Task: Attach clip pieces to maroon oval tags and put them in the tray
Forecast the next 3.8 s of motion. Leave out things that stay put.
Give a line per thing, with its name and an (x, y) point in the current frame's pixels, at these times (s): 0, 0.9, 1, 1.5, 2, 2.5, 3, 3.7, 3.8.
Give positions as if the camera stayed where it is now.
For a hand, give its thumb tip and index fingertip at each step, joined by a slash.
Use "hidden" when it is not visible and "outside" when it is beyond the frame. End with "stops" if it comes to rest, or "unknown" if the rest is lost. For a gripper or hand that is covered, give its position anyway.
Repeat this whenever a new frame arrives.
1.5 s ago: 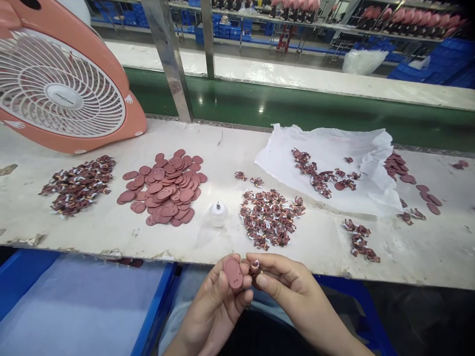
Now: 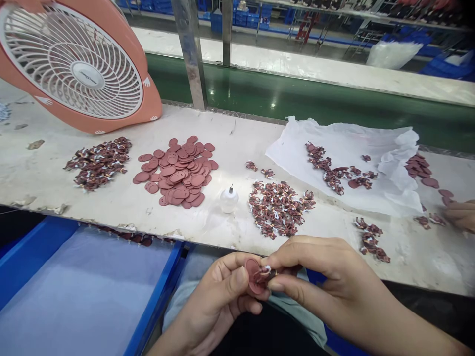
maroon oval tag: (254, 276) (250, 274) (249, 274) (247, 271) (243, 270) (239, 267) (231, 266) (222, 268) (224, 268)
small brown and white clip piece: (265, 274) (259, 277) (258, 277) (255, 274) (249, 273) (246, 270) (237, 271) (230, 267) (231, 269)
left hand: (249, 269)/(260, 273) (245, 268)/(255, 274) (245, 269)/(254, 273) (242, 266)/(251, 265) (239, 266)/(246, 262) (234, 264)/(242, 259) (227, 265)/(236, 260) (215, 264)/(222, 264) (216, 263)/(225, 263)
right hand: (271, 282)/(255, 271) (267, 284)/(257, 284) (265, 282)/(255, 282) (260, 279)/(254, 281) (256, 276)/(246, 276) (252, 276)/(239, 273) (243, 280)/(230, 277) (238, 275)/(219, 268) (236, 279)/(219, 268)

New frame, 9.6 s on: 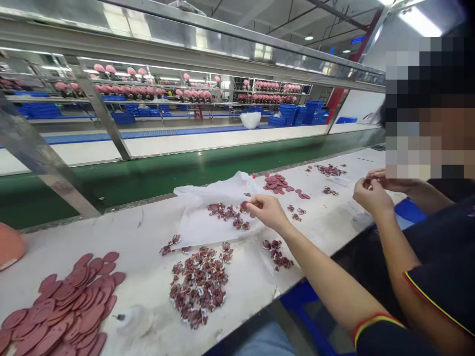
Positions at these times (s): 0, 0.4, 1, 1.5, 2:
maroon oval tag with clip piece: (245, 206) (233, 260) (209, 293) (199, 304) (201, 304)
right hand: (246, 205)/(248, 207) (235, 252)/(238, 265) (209, 283)/(211, 305) (196, 294)/(197, 320) (209, 310)/(215, 321)

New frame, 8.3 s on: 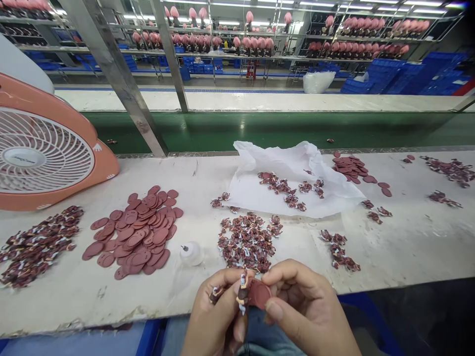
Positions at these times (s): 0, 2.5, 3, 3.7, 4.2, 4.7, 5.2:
small brown and white clip piece: (215, 294) hidden hidden (221, 298) (201, 334) (196, 324) (195, 323)
maroon oval tag with clip piece: (252, 293) (298, 244) stops
maroon oval tag with clip piece: hidden hidden (266, 174) (256, 215) (236, 296) (231, 293) (235, 297)
right hand: (266, 300)/(262, 286) (306, 235)/(298, 238) (263, 173)/(266, 169) (260, 292)/(234, 297) (249, 284)/(242, 272) (243, 284)/(244, 276) (247, 291)/(247, 279)

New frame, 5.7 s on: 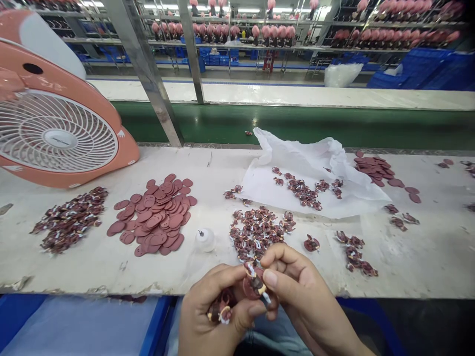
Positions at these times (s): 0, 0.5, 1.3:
small brown and white clip piece: (220, 311) (223, 323) (223, 328)
left hand: (265, 305)/(251, 272) (262, 308)/(257, 283) (255, 298)/(260, 266)
right hand: (264, 271)/(263, 269) (270, 302)/(267, 294) (264, 299)/(266, 296)

